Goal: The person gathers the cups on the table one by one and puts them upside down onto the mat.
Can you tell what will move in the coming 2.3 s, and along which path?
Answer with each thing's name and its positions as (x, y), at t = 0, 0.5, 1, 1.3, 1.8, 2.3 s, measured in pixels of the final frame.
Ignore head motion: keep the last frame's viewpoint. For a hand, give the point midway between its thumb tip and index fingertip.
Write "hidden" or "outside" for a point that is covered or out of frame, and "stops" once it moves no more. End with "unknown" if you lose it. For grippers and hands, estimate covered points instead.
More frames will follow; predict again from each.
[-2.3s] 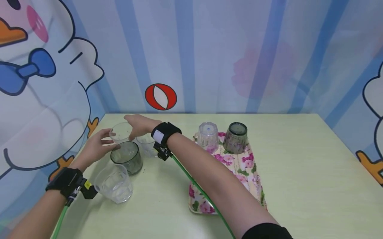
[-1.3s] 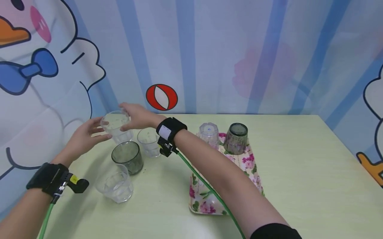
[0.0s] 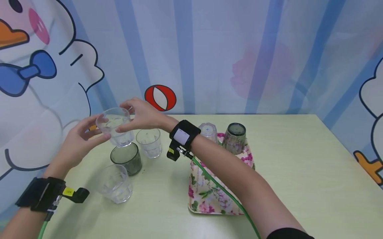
clear faceted glass cup: (117, 127) (121, 129) (131, 131) (138, 132) (147, 135) (156, 136)
left hand: (113, 125) (118, 126) (127, 129) (133, 129) (142, 131) (150, 133)
right hand: (124, 118) (129, 119) (138, 122) (145, 124) (153, 126) (162, 128)

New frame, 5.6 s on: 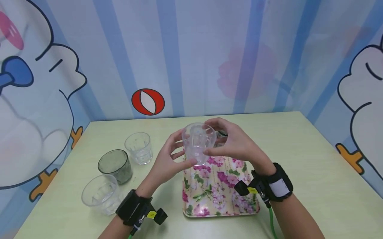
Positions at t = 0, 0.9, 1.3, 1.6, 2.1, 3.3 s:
clear faceted glass cup: (198, 143) (196, 141) (194, 139) stops
left hand: (191, 143) (189, 142) (186, 140) (184, 138) (181, 136) (178, 134)
right hand: (203, 136) (204, 134) (205, 134) (206, 134) (207, 136) (204, 147)

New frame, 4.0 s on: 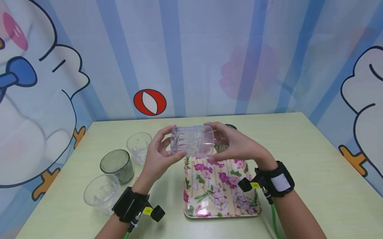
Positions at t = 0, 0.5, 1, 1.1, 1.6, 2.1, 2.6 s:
clear faceted glass cup: (193, 141) (198, 149) (200, 153) (200, 153) (199, 153) (194, 141) (194, 135)
left hand: (182, 137) (189, 143) (192, 147) (193, 147) (191, 146) (183, 136) (181, 137)
right hand: (205, 140) (204, 137) (203, 147) (203, 148) (201, 149) (200, 140) (197, 134)

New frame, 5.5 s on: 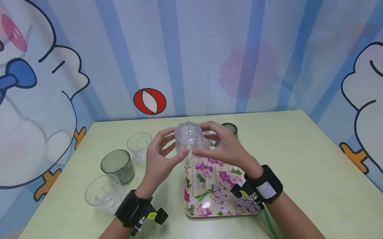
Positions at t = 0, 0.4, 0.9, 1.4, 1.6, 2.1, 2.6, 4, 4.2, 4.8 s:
clear faceted glass cup: (190, 140) (192, 142) (194, 144) (197, 148) (198, 150) (201, 155) (202, 159) (202, 162) stops
left hand: (182, 138) (184, 139) (186, 140) (189, 144) (191, 146) (194, 150) (196, 153) stops
right hand: (194, 139) (197, 137) (197, 139) (199, 142) (200, 145) (203, 148) (204, 152) (205, 154) stops

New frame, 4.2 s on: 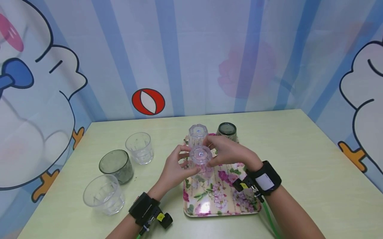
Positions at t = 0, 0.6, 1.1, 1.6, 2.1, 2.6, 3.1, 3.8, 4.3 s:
left hand: (195, 155) (195, 156) (195, 156) (195, 156) (195, 156) (183, 150) (150, 147) (107, 143) (109, 151)
right hand: (203, 154) (204, 155) (203, 154) (203, 154) (203, 154) (198, 142) (170, 154) (135, 161) (132, 161)

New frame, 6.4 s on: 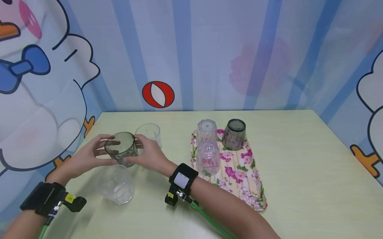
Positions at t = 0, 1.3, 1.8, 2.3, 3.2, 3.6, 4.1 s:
smoky green glass cup: (122, 149) (123, 141) (130, 140) (139, 139) (160, 141) (171, 141) (184, 142)
left hand: (121, 147) (122, 139) (129, 137) (138, 136) (156, 139) (165, 139) (177, 142)
right hand: (133, 146) (134, 139) (141, 137) (149, 136) (170, 139) (179, 138) (193, 139)

